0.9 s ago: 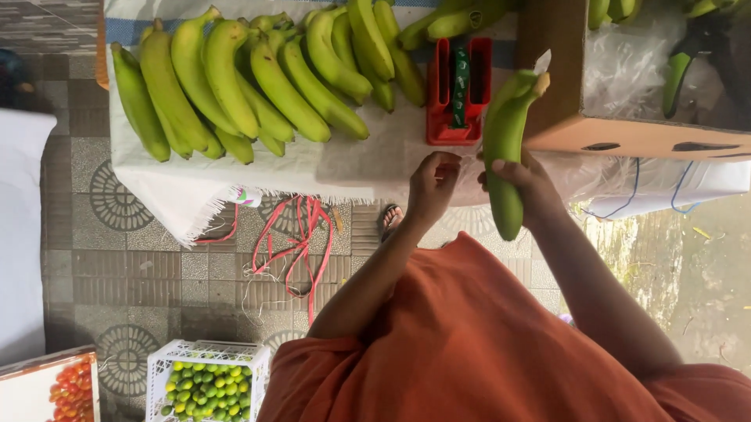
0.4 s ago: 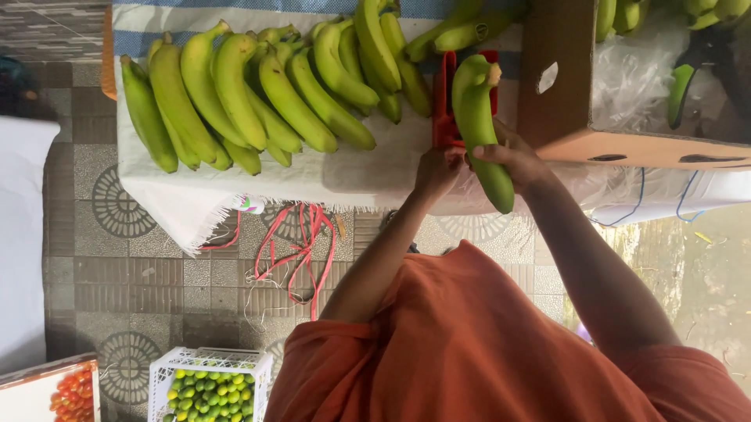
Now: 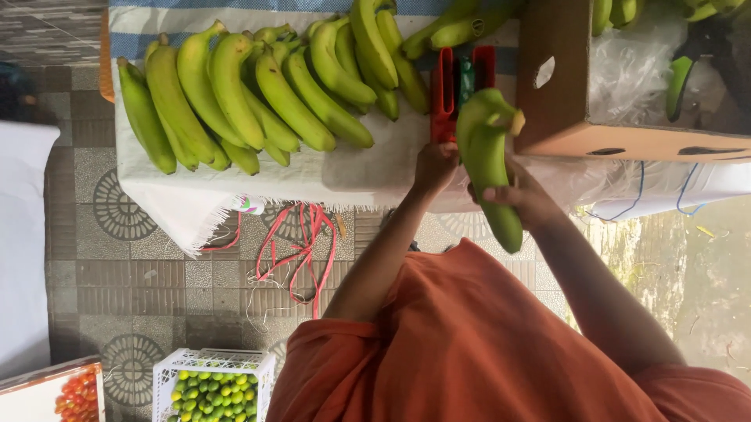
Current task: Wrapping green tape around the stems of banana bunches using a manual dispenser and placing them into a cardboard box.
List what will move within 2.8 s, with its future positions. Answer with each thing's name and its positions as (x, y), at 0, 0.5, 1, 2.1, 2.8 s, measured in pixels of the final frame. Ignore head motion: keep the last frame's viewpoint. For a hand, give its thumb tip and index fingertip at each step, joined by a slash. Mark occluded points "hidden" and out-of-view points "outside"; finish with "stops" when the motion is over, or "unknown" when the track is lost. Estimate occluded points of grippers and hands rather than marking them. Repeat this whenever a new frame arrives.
small bunch of green bananas: (487, 164) (490, 228) (487, 224) (489, 169) (486, 148)
green printed tape: (466, 80) (464, 109) (463, 107) (463, 126) (465, 138)
left hand: (463, 151)/(468, 154) (455, 173)/(464, 184) (454, 191)/(457, 189) (464, 191)/(462, 184) (456, 235)/(459, 223)
right hand: (476, 196)/(472, 154) (483, 259)/(475, 212) (483, 257)/(471, 208) (476, 186)/(465, 162) (479, 163)/(462, 160)

